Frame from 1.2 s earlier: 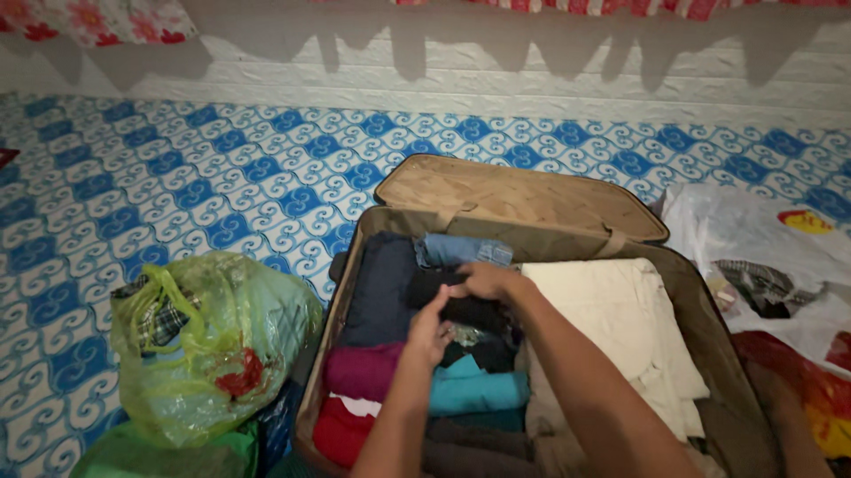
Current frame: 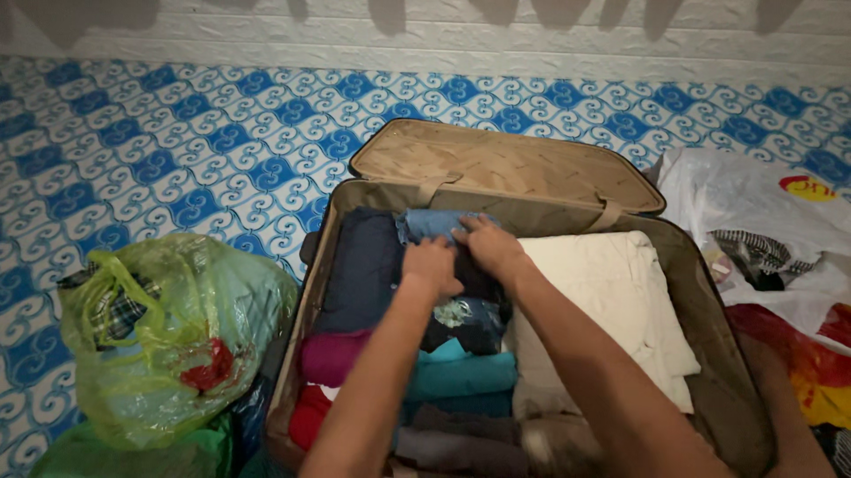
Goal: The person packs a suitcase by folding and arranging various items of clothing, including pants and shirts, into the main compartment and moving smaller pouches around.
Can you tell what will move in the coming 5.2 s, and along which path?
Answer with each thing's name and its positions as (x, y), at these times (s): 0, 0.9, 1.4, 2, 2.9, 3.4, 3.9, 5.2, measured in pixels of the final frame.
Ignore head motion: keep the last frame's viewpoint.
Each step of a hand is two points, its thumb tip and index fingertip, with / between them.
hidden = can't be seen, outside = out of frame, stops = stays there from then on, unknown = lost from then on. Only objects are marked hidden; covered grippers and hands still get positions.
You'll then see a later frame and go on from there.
rolled black garment: (463, 275) (445, 256) stops
black and white striped shirt: (758, 255) (758, 255) (758, 255) (758, 255) (758, 255) (758, 255) (758, 255) (721, 266)
white plastic bag: (758, 232) (758, 232) (758, 232) (758, 232) (758, 232) (758, 232) (778, 229) outside
left hand: (457, 288)/(451, 255) (470, 267)/(454, 236) (466, 270)/(453, 225) (467, 259)/(453, 215) (457, 261)/(451, 226) (457, 259)/(450, 224) stops
right hand: (471, 245)/(454, 233) (452, 244)/(449, 220) (466, 255)/(455, 220) (459, 251)/(459, 220) (479, 261)/(467, 232) (661, 203)/(657, 193) (741, 302)/(739, 302) (759, 269)/(754, 267)

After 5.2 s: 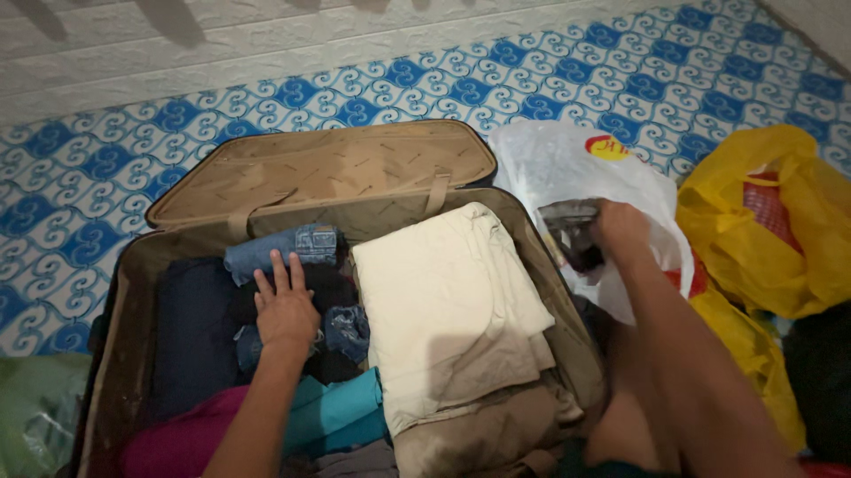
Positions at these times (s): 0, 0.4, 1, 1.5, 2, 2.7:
black and white striped shirt: (572, 220) (554, 189) (316, 262) (352, 330) (330, 405) (347, 413)
left hand: (310, 292)/(292, 254) (289, 314)/(268, 275) (324, 336)/(317, 304) (275, 363)/(289, 338) (231, 444)/(219, 423) (285, 390)/(283, 371)
right hand: (602, 214)/(599, 212) (608, 165)/(602, 165) (410, 191)/(400, 204) (458, 274)/(464, 268) (427, 353)/(429, 317) outside/(319, 461)

